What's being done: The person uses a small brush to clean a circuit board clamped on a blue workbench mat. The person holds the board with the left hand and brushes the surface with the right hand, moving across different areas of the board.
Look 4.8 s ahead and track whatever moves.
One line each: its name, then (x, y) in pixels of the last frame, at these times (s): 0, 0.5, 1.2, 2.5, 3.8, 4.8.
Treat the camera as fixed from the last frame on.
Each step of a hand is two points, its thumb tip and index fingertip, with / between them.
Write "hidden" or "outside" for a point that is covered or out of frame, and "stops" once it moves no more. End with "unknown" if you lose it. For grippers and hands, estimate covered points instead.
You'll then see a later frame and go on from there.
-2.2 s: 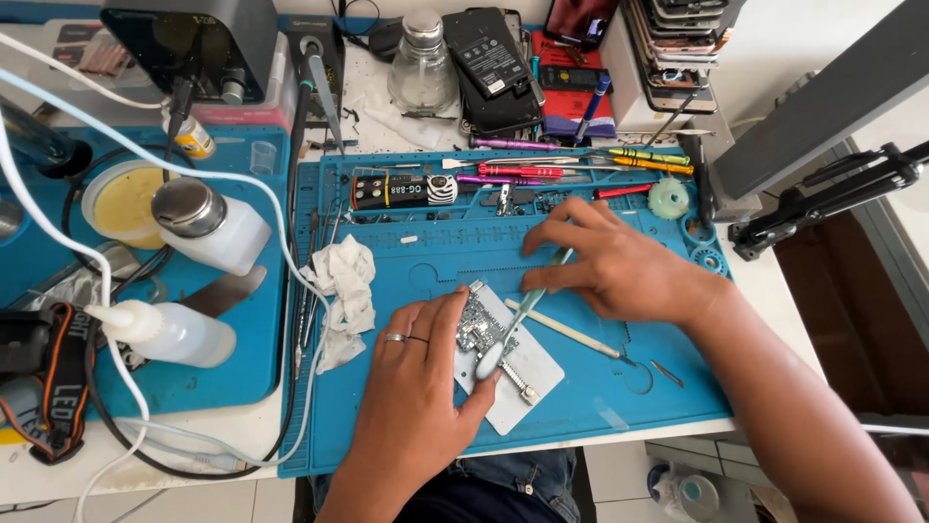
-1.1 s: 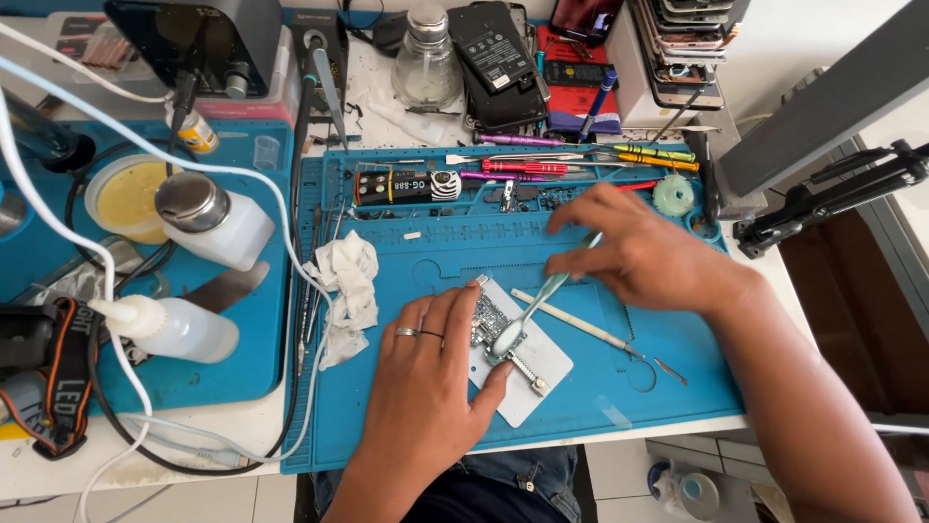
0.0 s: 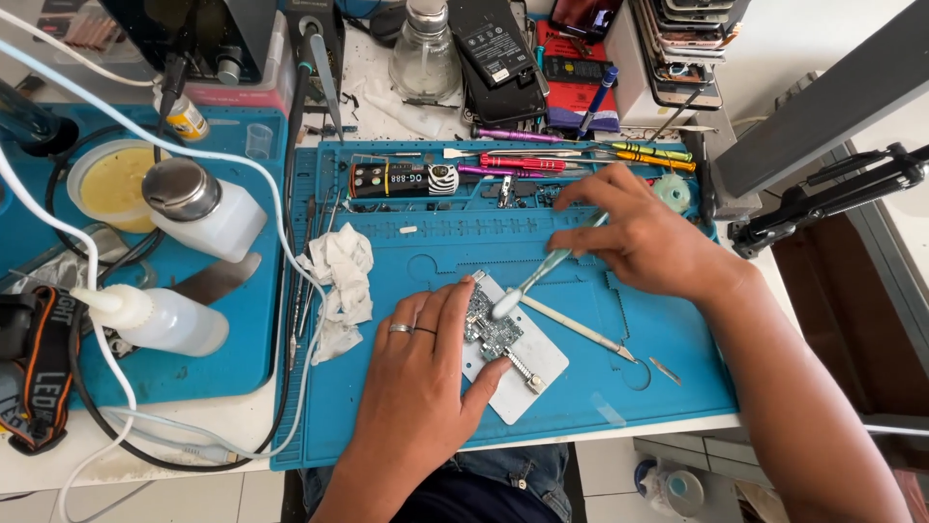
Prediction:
pale green toothbrush: (550, 263) (513, 296) (529, 302) (537, 269) (515, 277) (514, 293)
left hand: (508, 362)/(472, 279) (510, 362)/(469, 279) (506, 364)/(471, 280) (507, 363)/(471, 280) (504, 365)/(448, 272) (506, 364)/(452, 275)
right hand: (577, 238)/(545, 246) (576, 250)/(521, 263) (574, 256)/(530, 272) (575, 238)/(535, 249) (566, 239)/(521, 248) (563, 248)/(521, 261)

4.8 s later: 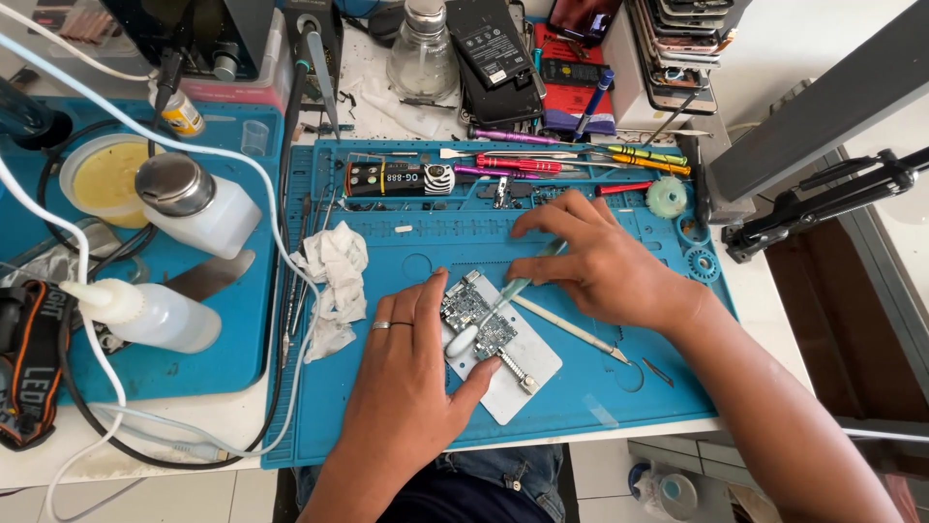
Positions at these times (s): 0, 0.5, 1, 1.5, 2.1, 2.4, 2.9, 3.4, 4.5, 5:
pale green toothbrush: (508, 293) (528, 258) (531, 248) (539, 256) (525, 257) (529, 286) (522, 256) (533, 246) (565, 242) (546, 259)
right hand: (557, 249)/(515, 262) (563, 235)/(530, 243) (561, 235)/(528, 245) (570, 244)/(539, 251) (560, 245)/(530, 248) (554, 264)/(527, 266) (554, 249)/(527, 251) (564, 233)/(536, 229) (606, 224)/(568, 222) unknown

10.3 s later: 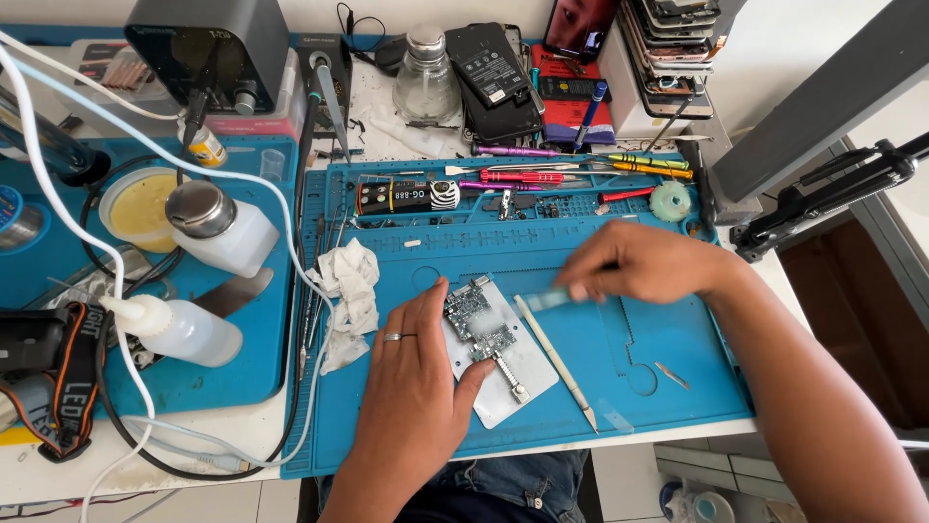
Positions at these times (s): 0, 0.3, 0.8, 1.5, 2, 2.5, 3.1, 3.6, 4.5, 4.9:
pale green toothbrush: (541, 302) (537, 279) (535, 279) (527, 271) (526, 291) (536, 295) (542, 307) (538, 305) (542, 324) (538, 303)
right hand: (570, 294)/(553, 304) (568, 278)/(550, 276) (567, 278)/(548, 278) (554, 273)/(538, 265) (557, 290)/(536, 290) (564, 289)/(546, 296) (568, 303)/(543, 303) (564, 299)/(568, 320) (574, 317)/(549, 322) (564, 300)/(567, 315)

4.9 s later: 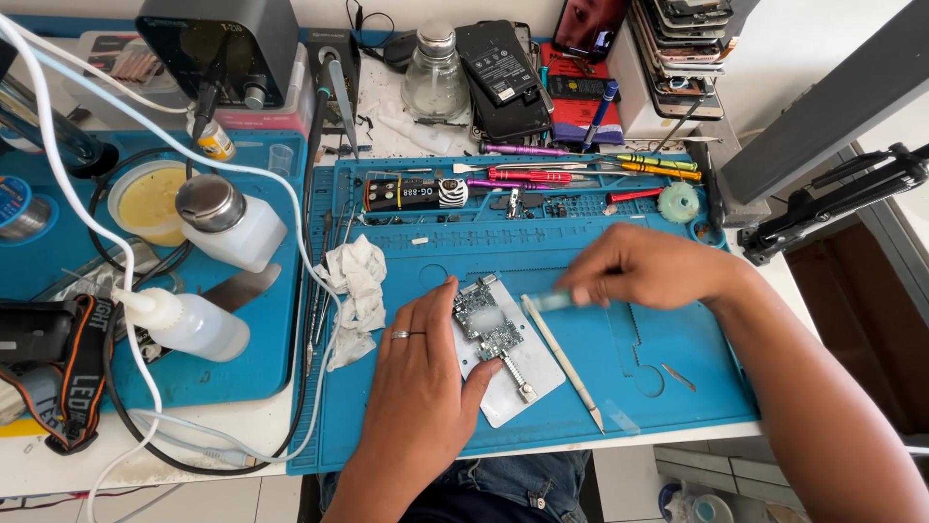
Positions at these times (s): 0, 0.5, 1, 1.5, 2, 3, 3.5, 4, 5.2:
pale green toothbrush: (546, 302) (544, 324) (550, 314) (536, 291) (536, 285) (540, 292) (548, 301) (545, 308) (552, 308)
circuit board in metal clamp holder: (505, 350) (504, 350) (505, 350) (504, 351) (496, 357) (489, 346) stops
left hand: (502, 366)/(456, 285) (500, 365)/(455, 283) (501, 366)/(456, 284) (498, 367)/(456, 289) (492, 372)/(461, 293) (487, 357)/(474, 282) (484, 418)/(456, 355) (494, 364)/(459, 248) (521, 359)/(456, 268)
right hand: (572, 299)/(574, 315) (574, 317)/(550, 321) (578, 308)/(564, 319) (569, 290)/(551, 293) (571, 287)/(549, 284) (563, 293)/(568, 308) (562, 312)/(581, 312) (582, 318)/(537, 293) (584, 323)/(544, 294)

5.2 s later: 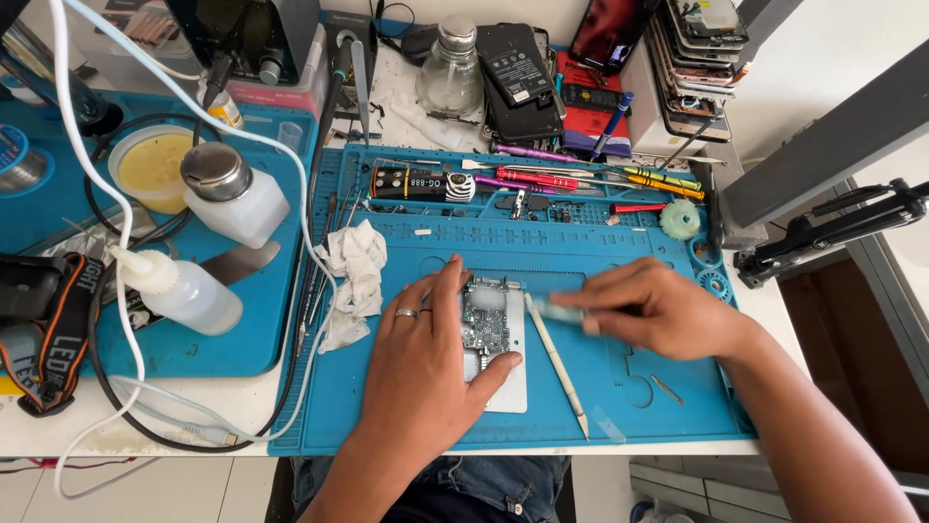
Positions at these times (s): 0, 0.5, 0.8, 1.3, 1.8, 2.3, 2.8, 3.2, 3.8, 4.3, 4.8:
pale green toothbrush: (552, 309) (563, 337) (566, 318) (564, 331) (553, 335) (553, 333) (554, 325) (550, 315) (554, 339) (562, 346) (564, 328)
left hand: (517, 359)/(459, 261) (515, 358)/(461, 264) (516, 359)/(464, 266) (527, 373)/(467, 268) (530, 398)/(473, 270) (529, 394)/(473, 270) (523, 397)/(456, 262) (524, 394)/(456, 262) (523, 389)/(465, 270) stops
right hand: (583, 327)/(545, 295) (596, 348)/(556, 326) (600, 337)/(561, 315) (599, 342)/(560, 319) (589, 345)/(549, 326) (588, 347)/(549, 325) (586, 339)/(546, 312) (583, 329)/(546, 302) (592, 350)/(552, 329) (602, 355)/(559, 336) (598, 341)/(560, 316)

